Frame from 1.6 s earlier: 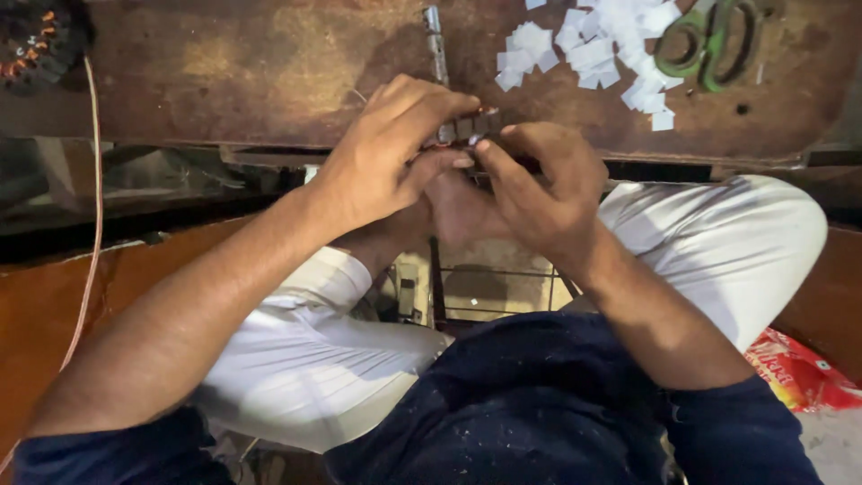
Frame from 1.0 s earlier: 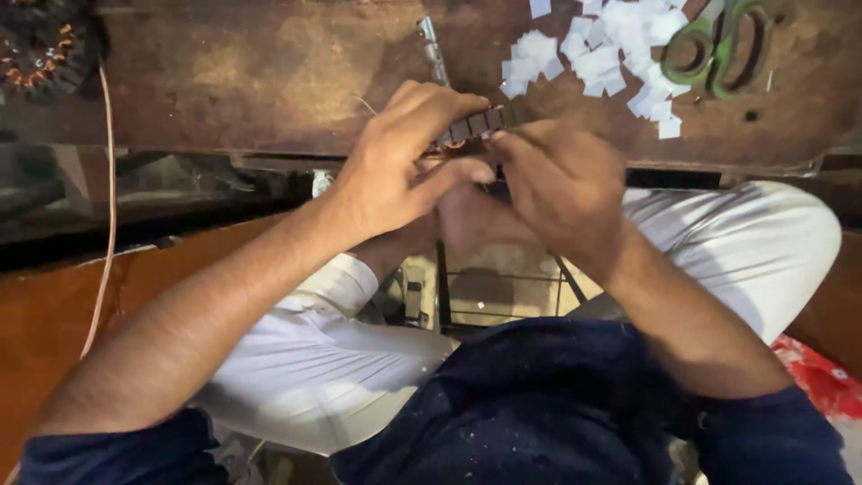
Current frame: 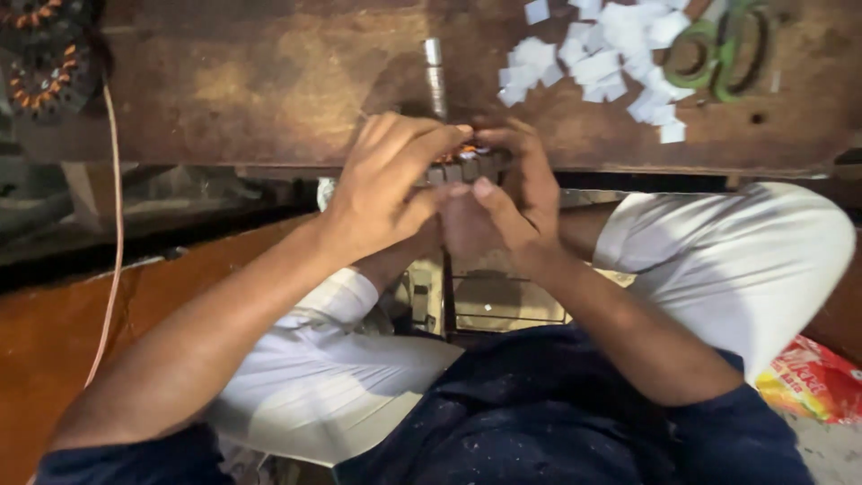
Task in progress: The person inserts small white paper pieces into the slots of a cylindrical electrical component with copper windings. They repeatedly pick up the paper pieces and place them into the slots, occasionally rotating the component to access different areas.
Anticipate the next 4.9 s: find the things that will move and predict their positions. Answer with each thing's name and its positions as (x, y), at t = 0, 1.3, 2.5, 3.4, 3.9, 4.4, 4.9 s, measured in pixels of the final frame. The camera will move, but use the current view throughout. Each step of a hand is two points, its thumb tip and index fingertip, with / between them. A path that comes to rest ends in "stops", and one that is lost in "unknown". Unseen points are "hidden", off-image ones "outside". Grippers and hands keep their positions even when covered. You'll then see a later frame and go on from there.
copper-wound stator with metal shaft: (453, 162) (446, 97) (459, 128) (490, 92) (434, 122) (435, 119) (435, 113)
small white paper piece: hidden (557, 102) hidden hidden (484, 136) (467, 152) (475, 134)
left hand: (457, 190)/(457, 139) (440, 121)/(449, 73) (495, 132)/(491, 124) (501, 123)/(493, 33) (448, 150)/(456, 90) (448, 143)/(463, 96) (439, 138)/(459, 98)
right hand: (479, 181)/(482, 134) (537, 151)/(532, 124) (521, 130)/(519, 118) (543, 98)/(552, 74) (499, 155)/(493, 141) (487, 154)/(481, 150) (491, 161)/(482, 145)

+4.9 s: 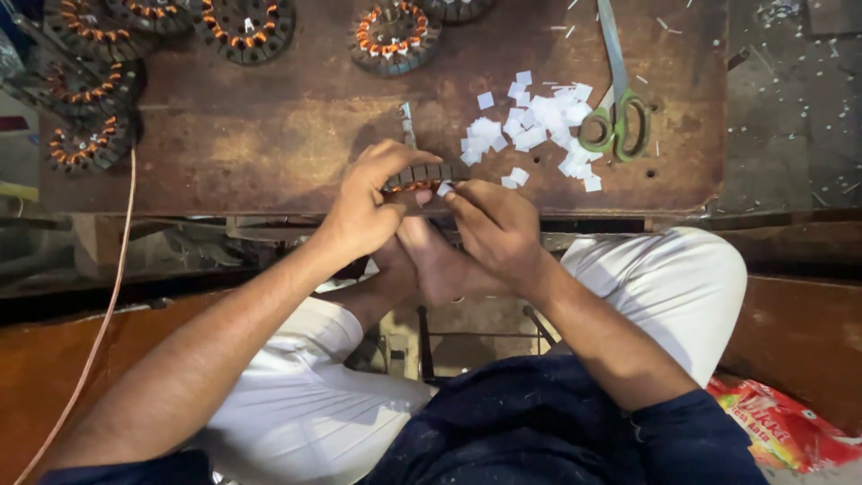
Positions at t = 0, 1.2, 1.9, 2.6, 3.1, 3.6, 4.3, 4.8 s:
copper-wound stator with metal shaft: (415, 176) (420, 187) (441, 194) (430, 205) (428, 186) (411, 166) (468, 230) (472, 213)
left hand: (419, 195)/(433, 166) (435, 211)/(433, 175) (437, 222)/(450, 183) (440, 236)/(439, 197) (436, 206)/(445, 166) (403, 185)/(410, 140) (439, 298)/(446, 305) (455, 314)/(456, 278)
right hand: (458, 211)/(450, 197) (463, 196)/(469, 174) (461, 207)/(463, 177) (457, 213)/(453, 184) (492, 214)/(506, 177) (523, 210)/(519, 199) (529, 208)/(533, 185) (534, 203)/(531, 187)

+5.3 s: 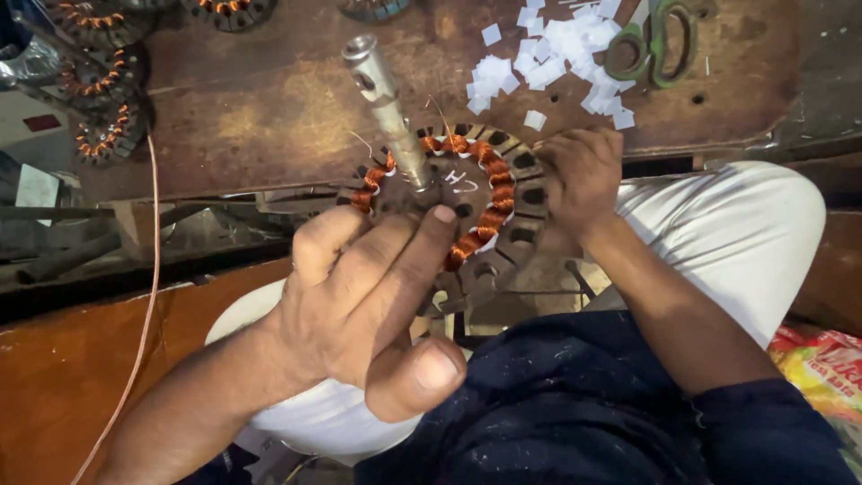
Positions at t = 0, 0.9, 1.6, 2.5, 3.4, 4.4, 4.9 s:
copper-wound stator with metal shaft: (434, 209) (410, 167) (406, 165) (418, 157) (432, 136) (408, 158) (402, 149)
small white paper piece: hidden (448, 191) (436, 179) (438, 164) hidden hidden hidden
left hand: (444, 325)/(428, 327) (415, 185)/(427, 143) (414, 182)/(425, 149) (416, 172)/(412, 143) (434, 144)/(437, 103) (401, 178)/(403, 138) (390, 167)/(394, 132)
right hand: (545, 159)/(541, 148) (463, 193)/(460, 192) (467, 195)/(450, 186) (468, 177)/(450, 169) (471, 213)/(470, 162) (450, 169)/(442, 134) (447, 158)/(436, 133)

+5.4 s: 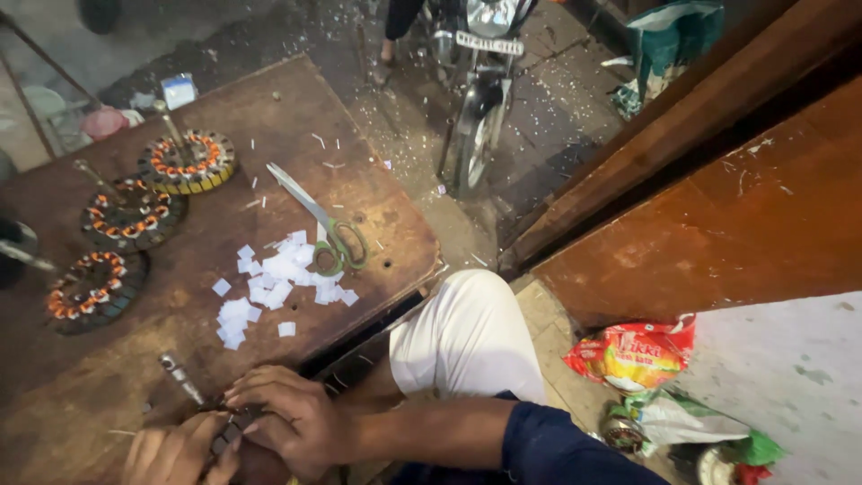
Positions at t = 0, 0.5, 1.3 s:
copper-wound stator with metal shaft: (226, 431) (219, 426) (205, 410)
left hand: (225, 436)/(214, 416) (202, 452)/(200, 417) (206, 431)/(193, 399)
right hand: (248, 426)/(238, 404) (244, 427)/(228, 398) (228, 414)/(215, 389)

